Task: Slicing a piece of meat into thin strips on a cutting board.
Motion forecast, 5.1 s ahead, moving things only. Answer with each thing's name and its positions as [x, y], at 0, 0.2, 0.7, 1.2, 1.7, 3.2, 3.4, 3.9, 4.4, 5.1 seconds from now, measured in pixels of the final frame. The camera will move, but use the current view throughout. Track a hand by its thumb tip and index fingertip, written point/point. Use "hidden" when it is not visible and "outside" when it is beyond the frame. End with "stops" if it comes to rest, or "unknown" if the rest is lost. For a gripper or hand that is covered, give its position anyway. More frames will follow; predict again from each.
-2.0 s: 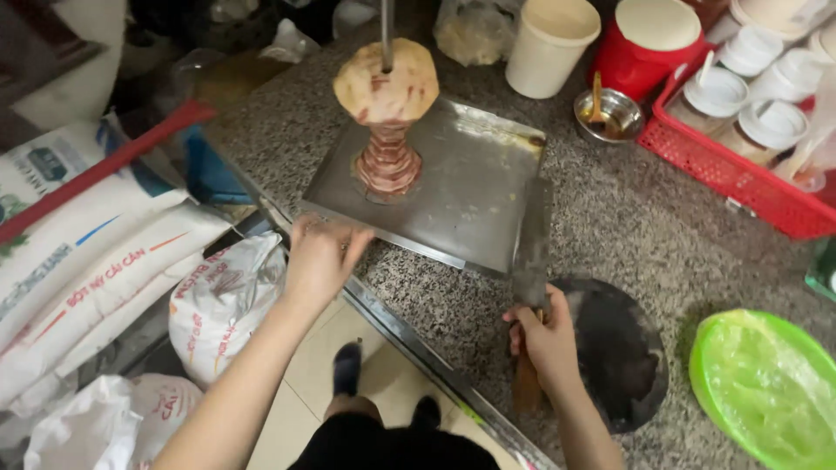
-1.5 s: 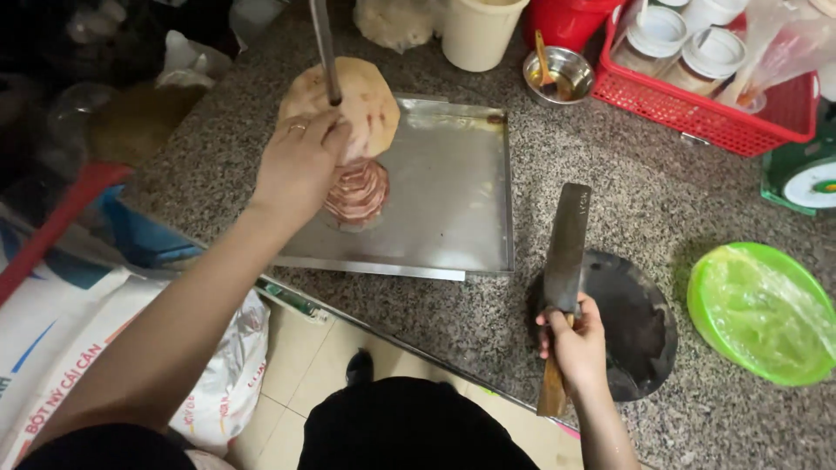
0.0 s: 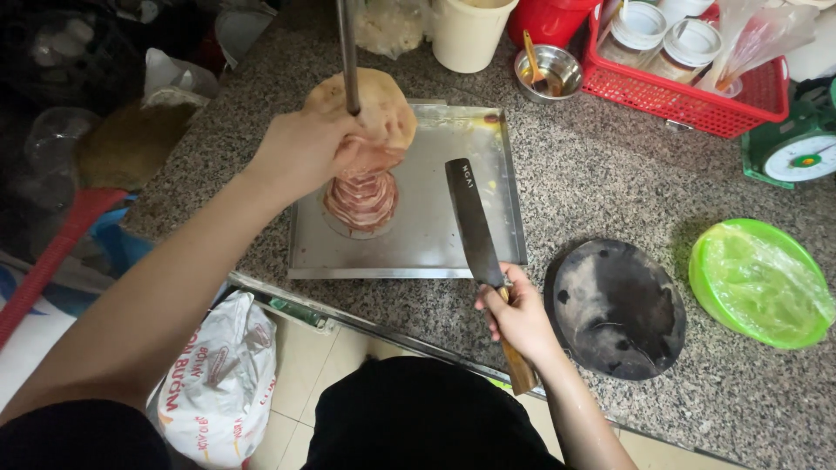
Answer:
large knife with wooden handle: [486, 268] [486, 271] [495, 277] [541, 302] [681, 454] [654, 370] [652, 376] [638, 351] [636, 351] [644, 358]
flat slice of meat with yellowish skin: [363, 115] [368, 110] outside [547, 140] [624, 355] [640, 322] [636, 321] [631, 320] stops
left hand: [356, 143]/[353, 138] [348, 128]/[343, 122] outside [542, 96]/[527, 102] [606, 326]/[601, 323] [643, 345]/[636, 343] [639, 347]/[632, 343] stops
right hand: [487, 288]/[485, 270] [487, 294]/[485, 277] [495, 302]/[495, 285] [532, 328]/[535, 313] outside/[665, 460] [660, 416]/[659, 393] [665, 427]/[663, 402] [649, 397]/[647, 375] [651, 396]/[645, 373] [660, 407]/[651, 381]

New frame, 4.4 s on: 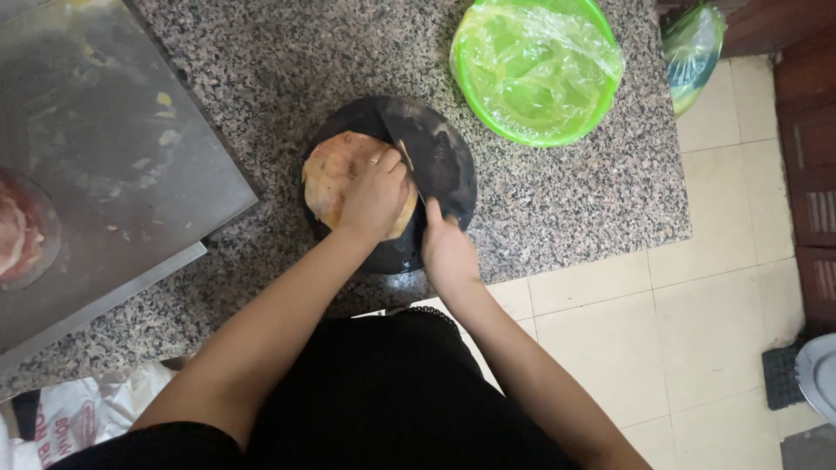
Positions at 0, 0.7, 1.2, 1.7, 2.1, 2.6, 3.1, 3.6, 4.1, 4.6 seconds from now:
large knife with wooden handle: [417, 185] [424, 193] [427, 206] [430, 213] [428, 202] [429, 205] [426, 203] [419, 194] stops
right hand: [438, 233]/[433, 205] [445, 245]/[437, 216] [447, 256]/[441, 226] [453, 259]/[444, 231] [448, 248]/[440, 223] [450, 252]/[443, 221] [448, 251]/[440, 220] [445, 241]/[434, 214] stops

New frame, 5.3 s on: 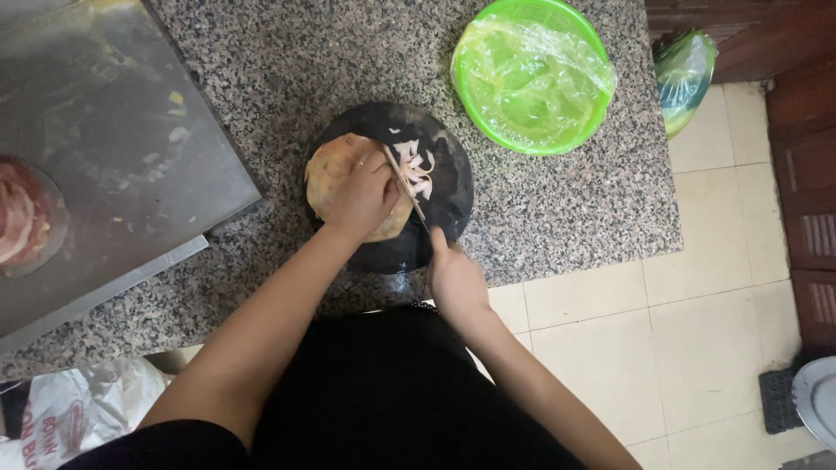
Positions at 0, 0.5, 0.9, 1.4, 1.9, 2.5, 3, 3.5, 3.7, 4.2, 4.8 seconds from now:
large knife with wooden handle: [421, 213] [421, 213] [404, 185] [420, 211] [420, 215] [424, 210] [426, 214] [432, 235] [471, 234] [468, 237] [549, 195]
bunch of thin meat strips: [414, 167] [414, 167] [414, 167] [414, 167] [414, 167] [414, 167] [414, 167] [414, 167] [414, 167] [431, 170] [531, 71]
left hand: [395, 188]/[386, 188] [397, 186]/[386, 186] [395, 189]/[386, 186] [393, 188]/[385, 188] [393, 190]/[384, 188] [390, 188]/[384, 187] [406, 199]/[411, 193] [397, 136]/[416, 130] [393, 148]/[401, 104] [431, 202]/[418, 154] [526, 102]/[525, 87]
right hand: [443, 255]/[434, 229] [447, 259]/[436, 231] [427, 223]/[416, 197] [445, 256]/[435, 228] [442, 258]/[434, 231] [441, 248]/[437, 230] [438, 250]/[447, 215] [441, 270]/[449, 242] [471, 256]/[469, 258] [466, 251]/[465, 259] [537, 226]/[534, 216]

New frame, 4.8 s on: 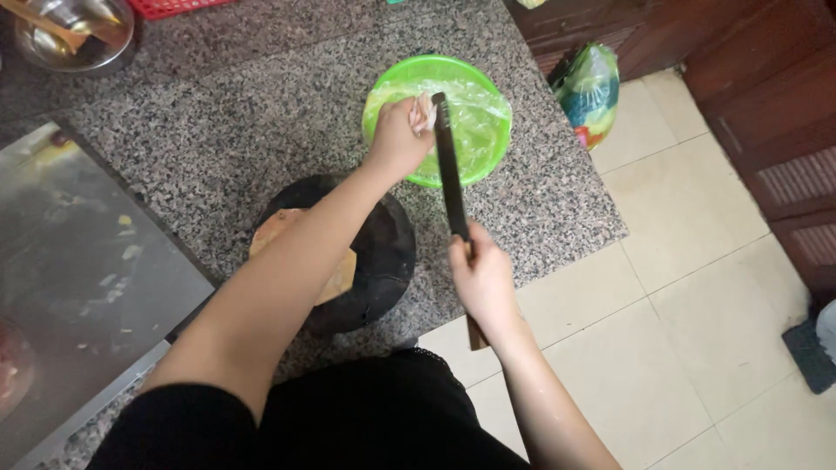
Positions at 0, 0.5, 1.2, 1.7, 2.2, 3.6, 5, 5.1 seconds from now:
large knife with wooden handle: [456, 215] [467, 228] [397, 262] [434, 256] [364, 254] [414, 253] [386, 248] [363, 258]
flat slice of meat with yellowish skin: [300, 257] [300, 257] [303, 263] [322, 227] [327, 235] [341, 249] [323, 240] [322, 239]
bunch of thin meat strips: [423, 115] [430, 149] stops
left hand: [425, 142]/[420, 129] [357, 165]/[362, 150] [293, 239]/[285, 233] [306, 262]/[310, 260] [321, 247]/[300, 214] [326, 223]/[328, 212] [273, 230]/[269, 217] [290, 234]/[277, 219]
right hand: [451, 245]/[451, 238] [460, 258]/[458, 254] [403, 293]/[398, 279] [433, 288]/[430, 280] [377, 289]/[378, 262] [412, 287]/[415, 274] [391, 296]/[392, 269] [376, 301]/[378, 281]

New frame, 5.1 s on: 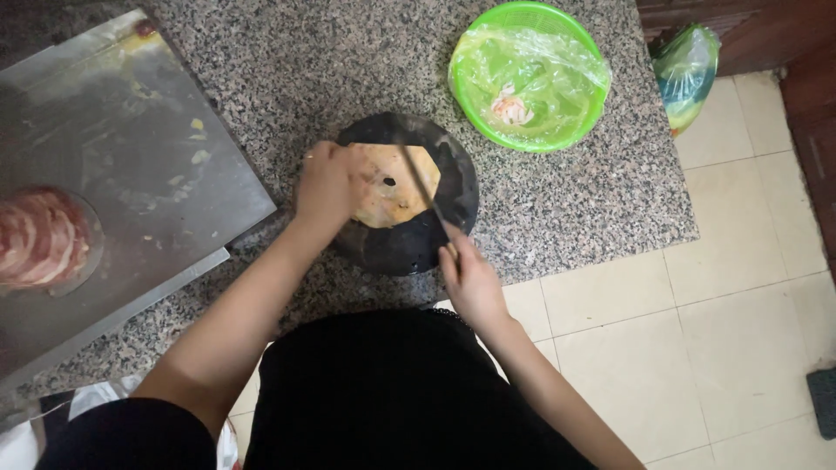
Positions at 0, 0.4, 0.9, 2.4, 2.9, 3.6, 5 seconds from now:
large knife with wooden handle: [434, 209] [417, 220] [409, 208] [442, 221] [485, 222] [491, 228] [476, 235]
flat slice of meat with yellowish skin: [389, 184] [389, 183] [385, 182] [348, 195] [393, 185] [379, 184] [379, 184]
half slice of meat with yellowish skin: hidden hidden hidden [429, 164] [429, 164] [431, 169] [343, 177]
left hand: [359, 174]/[347, 156] [377, 197]/[356, 156] [376, 195]/[353, 155] [336, 205]/[325, 196] [372, 186]/[366, 169] [422, 151]/[414, 148] [363, 141]/[356, 128]
right hand: [441, 253]/[443, 235] [427, 252]/[430, 240] [424, 242]/[430, 238] [448, 263]/[451, 254] [480, 263]/[483, 256] [483, 266]/[487, 259] [475, 268]/[476, 264]

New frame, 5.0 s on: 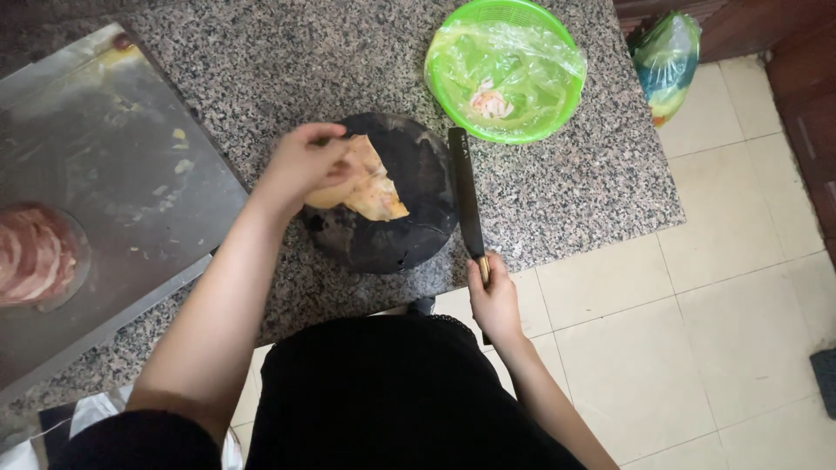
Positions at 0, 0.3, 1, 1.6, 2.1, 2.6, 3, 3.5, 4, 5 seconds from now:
large knife with wooden handle: [470, 230] [472, 230] [466, 231] [460, 237] [457, 237] [454, 236] [455, 236] [403, 226] [420, 239] [398, 256]
flat slice of meat with yellowish skin: [370, 183] [370, 183] [370, 183] [373, 198] [368, 190] [381, 188] [347, 217] [336, 214] [350, 210] [341, 206]
half slice of meat with yellowish skin: [333, 180] [324, 159] [366, 175] [368, 176] [367, 184] [381, 184] [347, 215] [333, 212] [351, 208] [341, 203]
left hand: [352, 144]/[345, 132] [347, 153]/[329, 130] [354, 156]/[341, 152] [361, 187]/[349, 180] [345, 196]/[338, 174] [372, 190]/[363, 183] [339, 205]/[332, 185] [374, 210]/[371, 200] [365, 229]/[373, 202] [313, 202]/[307, 191]
right hand: [471, 262]/[473, 258] [472, 262]/[473, 258] [465, 266]/[467, 260] [458, 270]/[461, 264] [458, 272]/[460, 264] [455, 272]/[457, 264] [457, 272]/[459, 263] [420, 266]/[420, 237] [425, 279]/[427, 253] [396, 300]/[403, 276]

